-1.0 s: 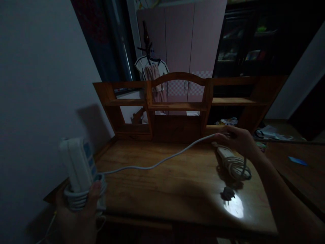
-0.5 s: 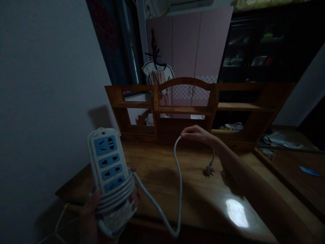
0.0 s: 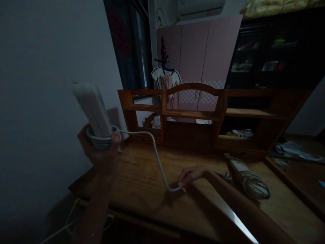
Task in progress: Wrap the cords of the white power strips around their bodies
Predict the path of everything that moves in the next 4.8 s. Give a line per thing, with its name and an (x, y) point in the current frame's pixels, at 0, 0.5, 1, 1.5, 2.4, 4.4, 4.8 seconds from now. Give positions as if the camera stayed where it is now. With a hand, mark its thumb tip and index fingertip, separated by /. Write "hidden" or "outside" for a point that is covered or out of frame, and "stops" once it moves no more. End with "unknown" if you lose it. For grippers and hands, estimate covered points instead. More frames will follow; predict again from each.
white power strip with blue sockets: (99, 125) (163, 177) (153, 163) (170, 179) (179, 193) (178, 191) (164, 182)
right hand: (182, 184)/(186, 188) (203, 135)/(203, 137) (188, 175)/(179, 176) (194, 190)/(190, 191) (187, 182)/(183, 185) (179, 176)/(179, 181) (195, 178)/(193, 180)

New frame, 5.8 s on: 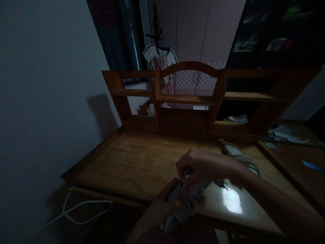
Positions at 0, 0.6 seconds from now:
white power strip with blue sockets: (185, 201) (177, 183)
left hand: (186, 199)/(186, 184) (167, 188)/(170, 165)
right hand: (184, 186)/(184, 181) (176, 168)/(177, 168)

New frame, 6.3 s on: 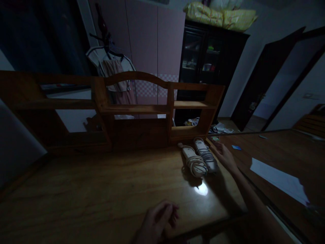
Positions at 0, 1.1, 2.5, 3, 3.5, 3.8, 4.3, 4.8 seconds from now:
white power strip with blue sockets: (206, 155) (210, 151) (209, 154) (224, 147) (246, 164) (246, 168) (240, 177) (248, 185)

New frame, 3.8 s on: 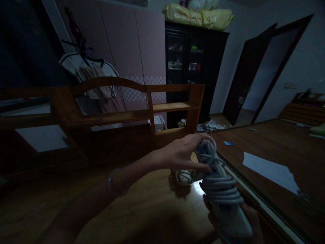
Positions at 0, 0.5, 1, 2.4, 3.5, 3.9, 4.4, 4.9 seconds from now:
white power strip with blue sockets: (220, 184) (212, 199) (208, 225) outside outside outside outside outside
left hand: (210, 172)/(213, 142) (191, 174)/(205, 147) (190, 184)/(200, 152) outside/(207, 228) (203, 195)/(196, 211) (200, 228)/(211, 209) (196, 216)/(205, 208) (198, 223)/(197, 204)
right hand: (241, 199)/(209, 184) (237, 211)/(206, 215) unknown

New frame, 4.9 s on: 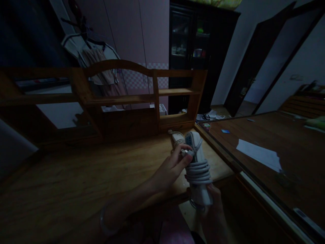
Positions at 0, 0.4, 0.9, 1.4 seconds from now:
white power strip with blue sockets: (198, 169) (203, 166) (208, 162) (207, 160)
left hand: (192, 157)/(193, 152) (192, 161)/(193, 159) (200, 183)/(201, 178) (190, 177)/(196, 171)
right hand: (209, 183)/(199, 178) (215, 177)/(203, 169) (216, 179)/(209, 176) (209, 176)/(214, 165)

